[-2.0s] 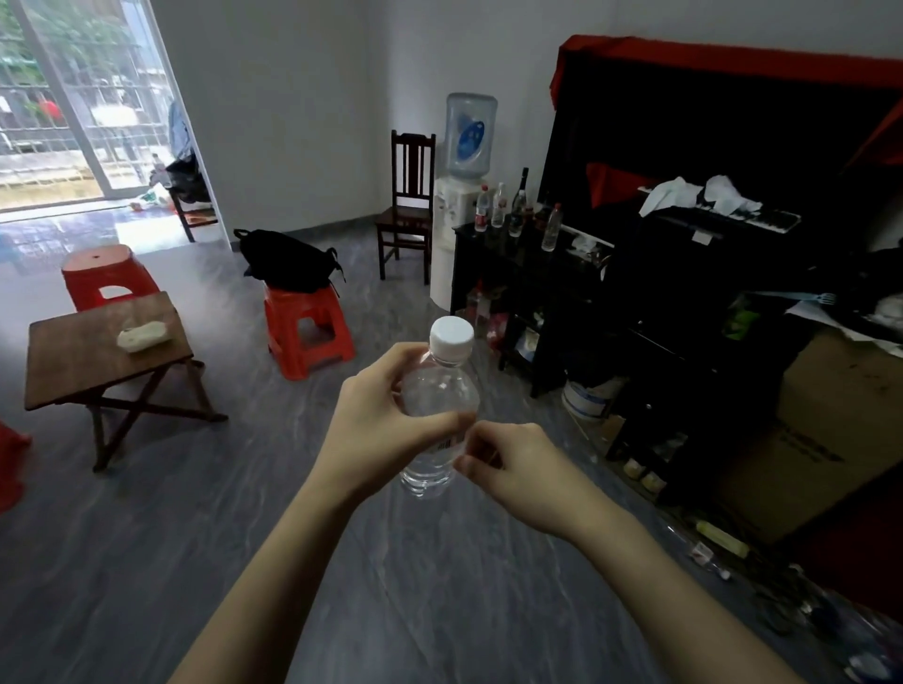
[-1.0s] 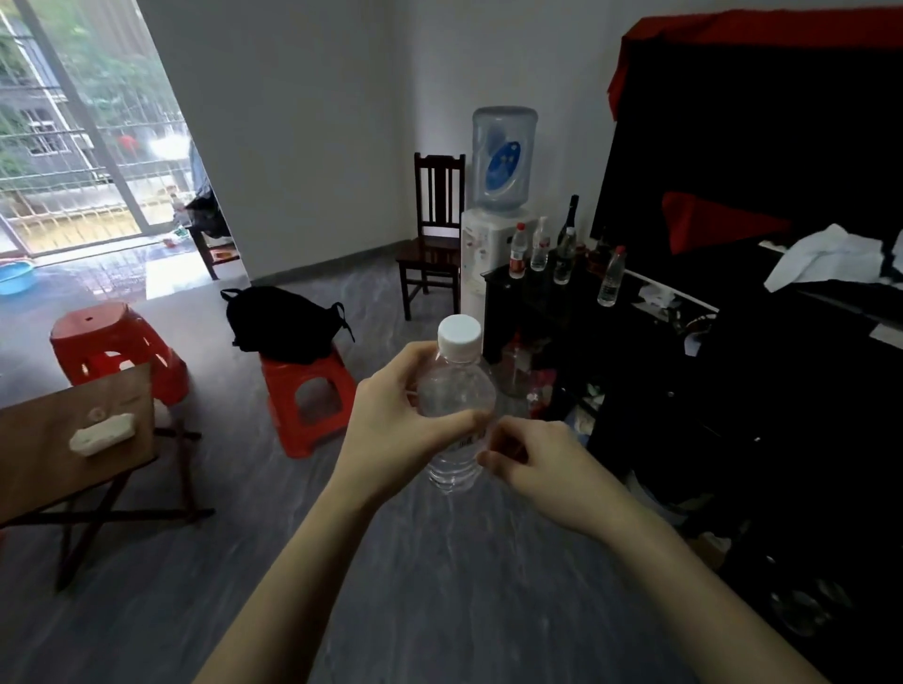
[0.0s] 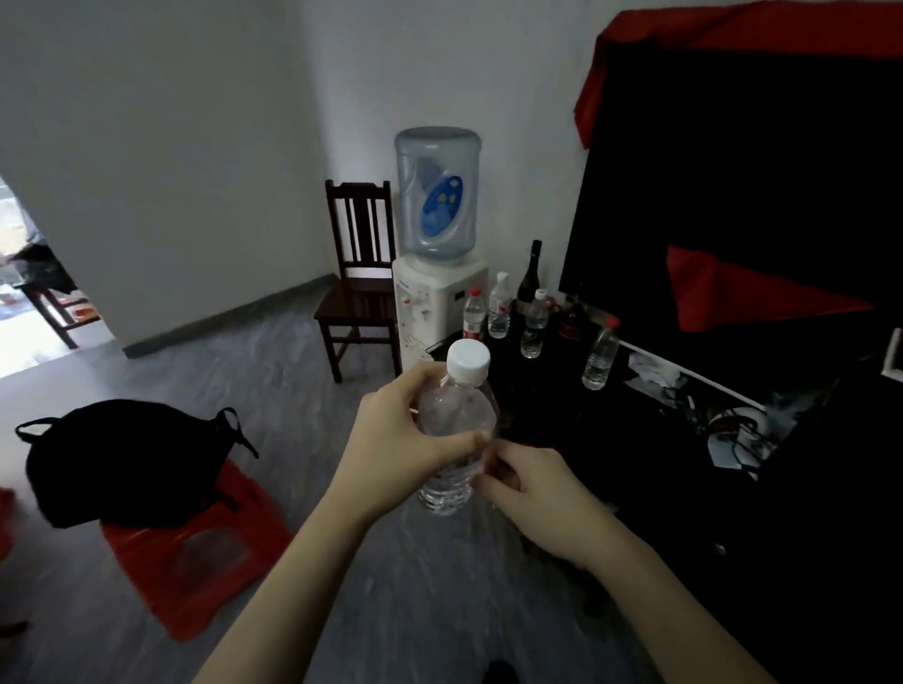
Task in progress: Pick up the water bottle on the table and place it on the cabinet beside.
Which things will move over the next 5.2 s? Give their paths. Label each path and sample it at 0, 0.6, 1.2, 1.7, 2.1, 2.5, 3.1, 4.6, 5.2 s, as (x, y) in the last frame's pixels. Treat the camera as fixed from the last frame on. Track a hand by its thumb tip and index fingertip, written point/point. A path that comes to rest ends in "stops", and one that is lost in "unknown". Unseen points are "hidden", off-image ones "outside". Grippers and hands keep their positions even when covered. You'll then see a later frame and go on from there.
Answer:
clear water bottle with white cap: (454, 430) (528, 301) (522, 273) (519, 296) (519, 331) (517, 338) (518, 329) hidden hidden
left hand: (482, 440)/(465, 380) (550, 297)/(541, 261) (533, 272)/(534, 250) (520, 297)/(527, 285) (518, 326)/(530, 320) (518, 332)/(530, 325) (511, 329)/(527, 316) (690, 277)/(709, 261) (793, 379)/(838, 373)
right hand: (471, 475)/(481, 481) (529, 334)/(538, 341) (523, 297)/(529, 304) (513, 314)/(516, 318) (512, 339)/(517, 348) (515, 350)/(519, 358) (523, 348)/(525, 351) (737, 293)/(779, 290) (857, 431)/outside

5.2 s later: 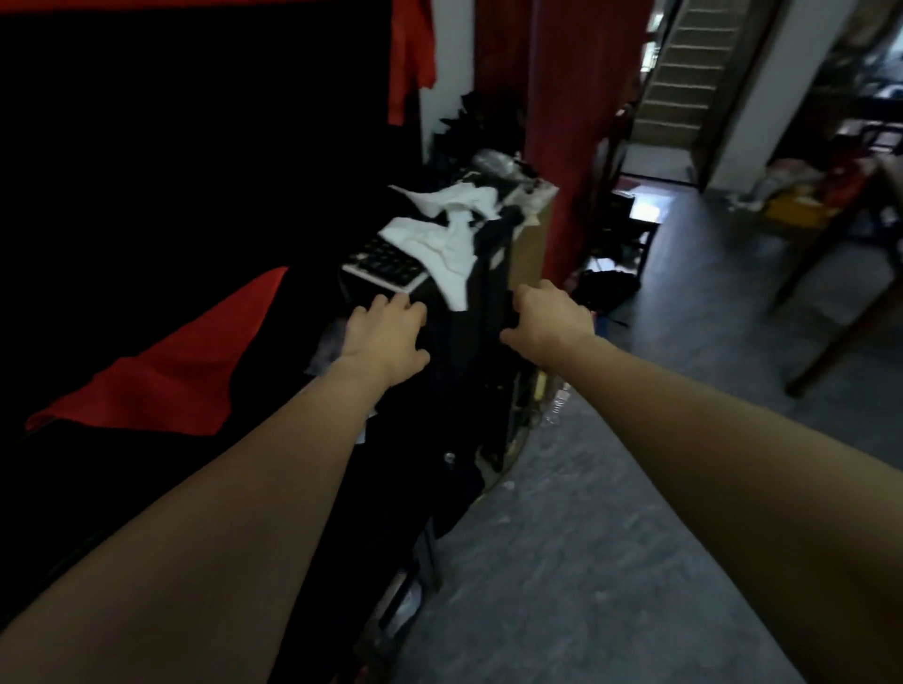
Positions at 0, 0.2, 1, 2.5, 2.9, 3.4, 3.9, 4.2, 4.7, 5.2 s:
left hand: (424, 353)/(417, 321) (565, 351)/(558, 323) outside outside outside outside outside outside outside outside
right hand: (500, 333)/(519, 310) (639, 327)/(659, 314) outside outside outside outside outside outside outside outside

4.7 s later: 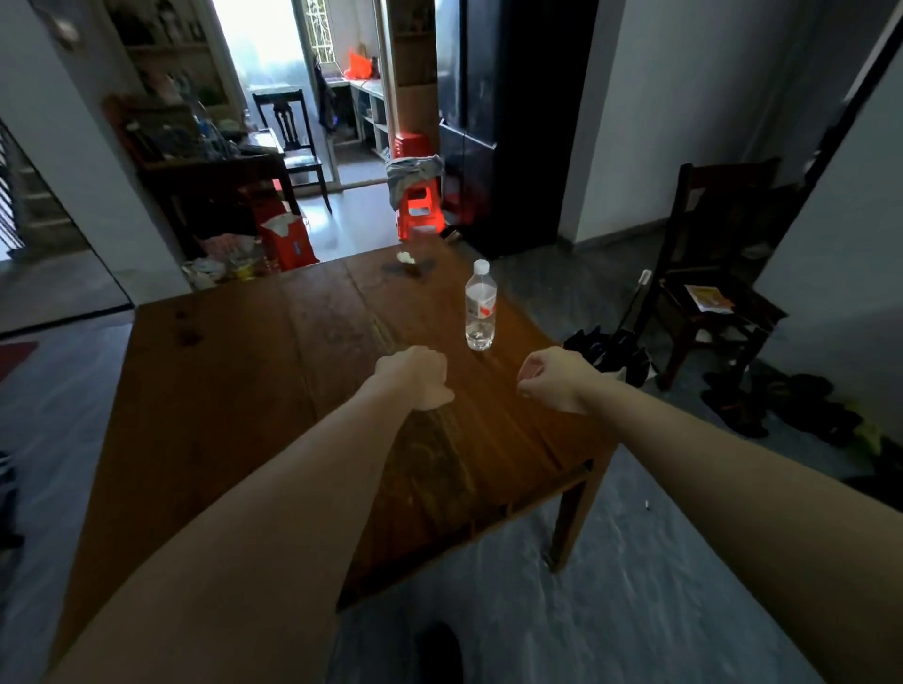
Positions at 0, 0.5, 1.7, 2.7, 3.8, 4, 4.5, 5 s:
clear water bottle with white cap and red label: (480, 307) (480, 307) (484, 300) (465, 262) outside outside hidden hidden
left hand: (451, 391)/(441, 382) (436, 312)/(428, 313) (495, 292)/(480, 283) (479, 245)/(460, 225) (81, 616)/outside unknown
right hand: (517, 386)/(517, 380) (485, 307)/(488, 310) (507, 305)/(504, 308) (486, 264)/(482, 278) (138, 650)/(141, 638) outside unknown

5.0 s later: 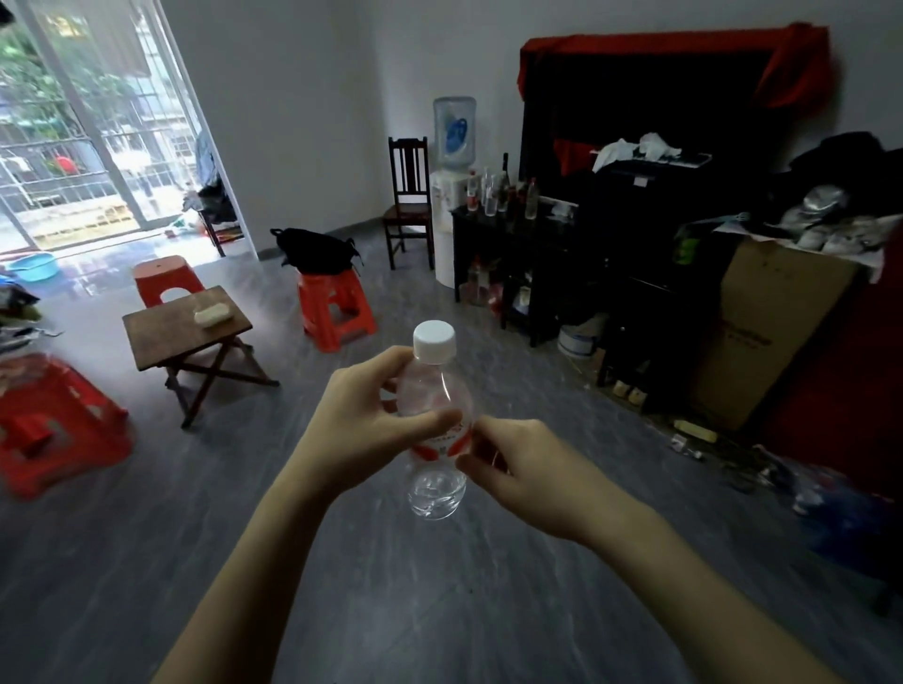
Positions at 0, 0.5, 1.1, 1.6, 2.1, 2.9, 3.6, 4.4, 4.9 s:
clear water bottle with white cap and red label: (436, 422) (402, 340) (440, 232) (437, 194) (439, 164) (472, 153) (479, 152) (511, 170) (518, 195)
left hand: (457, 414)/(442, 368) (419, 329)/(406, 298) (452, 222)/(442, 206) (445, 181)/(441, 171) (445, 158)/(442, 147) (477, 149)/(475, 139) (482, 150)/(484, 143) (513, 169)/(516, 164) (517, 190)/(521, 188)
right hand: (460, 457)/(469, 454) (417, 366)/(429, 362) (451, 249)/(454, 252) (443, 210)/(446, 213) (444, 172)/(451, 182) (476, 163)/(479, 166) (479, 160)/(480, 161) (511, 173)/(514, 178) (517, 200)/(518, 203)

